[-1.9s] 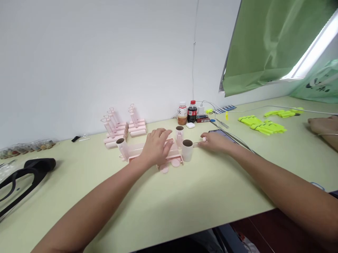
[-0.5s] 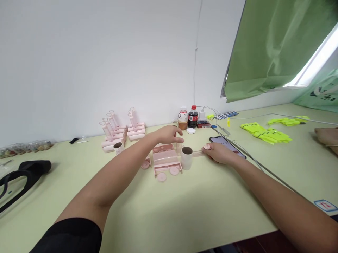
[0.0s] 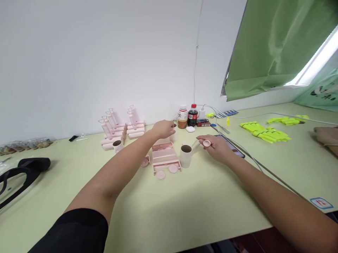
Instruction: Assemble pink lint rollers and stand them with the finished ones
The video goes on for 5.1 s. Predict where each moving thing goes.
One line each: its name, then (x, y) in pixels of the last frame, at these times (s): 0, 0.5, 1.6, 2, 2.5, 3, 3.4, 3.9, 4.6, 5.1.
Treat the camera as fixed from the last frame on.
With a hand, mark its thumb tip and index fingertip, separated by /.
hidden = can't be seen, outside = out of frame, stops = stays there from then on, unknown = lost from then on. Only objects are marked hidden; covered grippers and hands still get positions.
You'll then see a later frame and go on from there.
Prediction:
clear roller handle: (196, 145) (192, 153) (194, 154) (193, 156) (193, 156) (193, 154) stops
pink handle cap with loop: (206, 143) (200, 150) (199, 155) (201, 154) hidden hidden hidden hidden hidden hidden
white adhesive roll: (185, 156) (185, 156) (185, 161) (183, 156) (182, 149) stops
pink lint roller frame: (146, 160) (146, 160) (146, 160) (146, 160) (146, 160) (146, 160) (146, 160) (141, 161) (142, 154) (142, 150)
left hand: (184, 131)/(182, 129) (199, 138)/(202, 133) (208, 158)/(203, 141) (199, 151)/(198, 137) (195, 145)/(193, 134) (184, 181)/(178, 151) (183, 171)/(177, 151) (156, 153)/(156, 145) (157, 146)/(157, 143) (158, 143)/(157, 139)
right hand: (211, 140)/(206, 140) (207, 146)/(197, 144) (212, 158)/(209, 159) (210, 154)/(213, 155) (206, 156)/(206, 155) (201, 163)/(206, 159) (199, 163)/(203, 157) (201, 160)/(204, 157) stops

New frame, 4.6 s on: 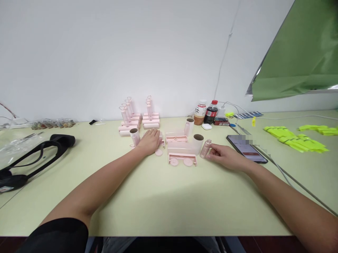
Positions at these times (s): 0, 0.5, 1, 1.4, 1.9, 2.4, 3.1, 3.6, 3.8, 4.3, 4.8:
pink lint roller frame: (151, 125) (151, 125) (151, 125) (151, 125) (151, 125) (151, 125) (151, 125) (151, 125) (151, 125) (150, 103) (141, 142)
clear roller handle: hidden hidden hidden hidden (149, 113) (149, 113) (149, 113) (149, 113) (149, 112) (140, 90) (114, 132)
pink handle cap with loop: hidden hidden hidden hidden hidden hidden hidden hidden hidden (133, 78) (86, 125)
translucent roller cover: hidden hidden hidden hidden hidden hidden hidden hidden hidden (154, 109) (146, 144)
left hand: (170, 138)/(170, 134) (171, 135)/(170, 131) (175, 160)/(172, 157) (177, 155)/(172, 150) (149, 146)/(139, 138) (154, 145)/(145, 139) (149, 147)/(147, 138) (152, 107)/(151, 96) (159, 103)/(159, 102) (140, 70)/(140, 77) (135, 135)/(138, 128)
right hand: (215, 155)/(218, 156) (215, 155)/(217, 155) (216, 156)/(215, 154) (215, 155)/(218, 156) (216, 155)/(215, 153) (217, 155)/(215, 153) (217, 154)/(218, 156) (217, 154)/(217, 155) (218, 153)/(214, 150) (213, 153)/(211, 149) (159, 150)/(163, 143)

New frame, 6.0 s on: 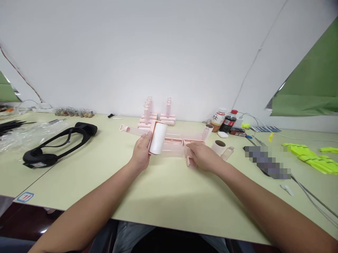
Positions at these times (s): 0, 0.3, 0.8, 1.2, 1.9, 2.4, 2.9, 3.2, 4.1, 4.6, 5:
pink lint roller frame: (152, 137) (161, 142) (174, 155) hidden hidden hidden (165, 165) hidden hidden (153, 144) (153, 144)
white adhesive roll: (158, 138) (167, 144) (181, 162) (182, 168) (175, 170) (176, 171) (177, 169) (176, 171) (174, 163) (172, 157) (172, 156)
clear roller handle: (136, 131) (142, 135) hidden hidden hidden hidden hidden hidden (146, 138) stops
pink handle cap with loop: (125, 129) (132, 130) hidden hidden hidden hidden (135, 169) (137, 157) (139, 134) stops
pink end disc: hidden hidden hidden hidden hidden hidden (173, 165) (172, 171) (163, 155) (159, 147) (157, 147)
left hand: (163, 130)/(165, 133) (171, 136)/(173, 140) (186, 163)/(176, 161) (193, 155)/(191, 156) (180, 161)/(172, 161) (185, 165)/(173, 163) (178, 163)/(166, 161) (160, 152)/(151, 154) (177, 165)/(175, 154) (174, 155)/(168, 145) (173, 152)/(165, 142)
right hand: (202, 152)/(198, 152) (193, 156)/(191, 145) (184, 173)/(185, 166) (184, 176)/(184, 169) (176, 186)/(178, 170) (177, 189)/(178, 170) (182, 181)/(184, 169) (183, 181)/(182, 169) (183, 175)/(182, 164) (191, 169)/(185, 156) (191, 166)/(187, 157)

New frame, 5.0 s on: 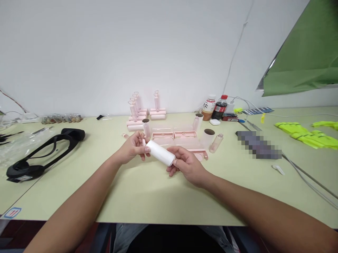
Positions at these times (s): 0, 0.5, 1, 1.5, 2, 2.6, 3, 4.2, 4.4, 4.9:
pink lint roller frame: (135, 144) (135, 144) (135, 144) (135, 144) (135, 144) (135, 144) hidden (133, 144) (130, 147) (116, 136)
white adhesive roll: (161, 153) (155, 146) (153, 140) (167, 153) (179, 150) (169, 152) (139, 139) (142, 141) stops
clear roller handle: (127, 138) (127, 138) (127, 138) (127, 138) (127, 138) (127, 138) hidden hidden hidden (106, 136)
pink end disc: (145, 145) (140, 139) (136, 134) (151, 146) (155, 153) (160, 171) (160, 170) (158, 160) (158, 159) (159, 157)
pink end disc: (174, 161) (174, 164) (172, 168) (170, 171) (170, 171) (170, 171) (169, 172) hidden hidden hidden
left hand: (161, 149)/(153, 139) (157, 142)/(149, 135) (153, 137)/(147, 133) (166, 147)/(161, 141) (171, 158)/(166, 153) (179, 166)/(176, 149) (159, 145)/(157, 135) (142, 144)/(146, 139) (135, 149)/(141, 145) (134, 145)/(131, 142)
right hand: (181, 161)/(177, 152) (181, 162)/(180, 155) (175, 180)/(167, 168) (181, 163)/(183, 147) (191, 155)/(197, 141) (185, 157)/(188, 145) (178, 177)/(171, 167) unknown

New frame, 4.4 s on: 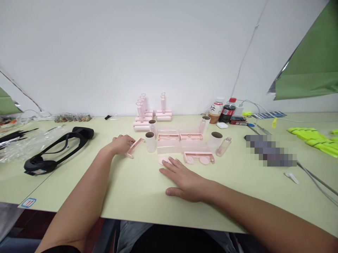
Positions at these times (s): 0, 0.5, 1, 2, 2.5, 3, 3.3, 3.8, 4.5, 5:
pink lint roller frame: (136, 147) (125, 135) (167, 163) (169, 183) (168, 165) (163, 158) (167, 156) (171, 156) stops
clear roller handle: hidden (115, 136) (153, 162) (151, 148) (144, 163) (147, 151) (152, 152) (158, 150) (165, 167) (141, 142)
pink handle cap with loop: hidden hidden hidden hidden hidden hidden hidden hidden (175, 180) (172, 169)
left hand: (140, 149)/(146, 145) (141, 145)/(138, 142) (173, 165)/(180, 171) (168, 154)/(165, 156) (160, 175)/(162, 172) (160, 156)/(154, 157) (163, 156)/(157, 158) (175, 152)/(169, 157) (168, 145)/(172, 159) (158, 146)/(150, 147)
right hand: (176, 194)/(170, 169) (177, 191)/(171, 167) (186, 159)/(178, 163) (179, 180)/(184, 186) (186, 163)/(183, 163) (184, 165)/(184, 177) (190, 157)/(196, 174) (183, 167)/(189, 175) (179, 192)/(187, 199) (179, 167)/(184, 169)

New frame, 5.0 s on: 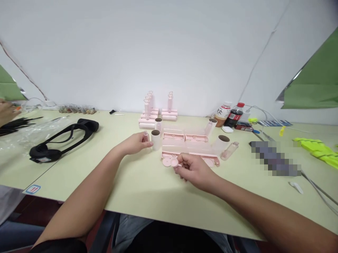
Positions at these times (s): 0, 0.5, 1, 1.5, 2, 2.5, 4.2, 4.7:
clear roller handle: (146, 138) (152, 142) (153, 144) (153, 143) (151, 142) stops
pink handle cap with loop: (177, 167) (157, 150) (156, 152) (158, 151) (157, 149) stops
left hand: (163, 143)/(155, 144) (161, 152)/(159, 149) (162, 155)/(157, 152) (168, 154)/(158, 153) (167, 152)/(157, 152) (152, 133)/(144, 136) (176, 97)/(177, 96) (177, 95)/(176, 93)
right hand: (184, 167)/(189, 169) (168, 147)/(172, 151) (165, 148)/(172, 152) (169, 150)/(176, 154) (181, 183)/(182, 186) (177, 187)/(177, 183) (173, 193)/(170, 192) unknown

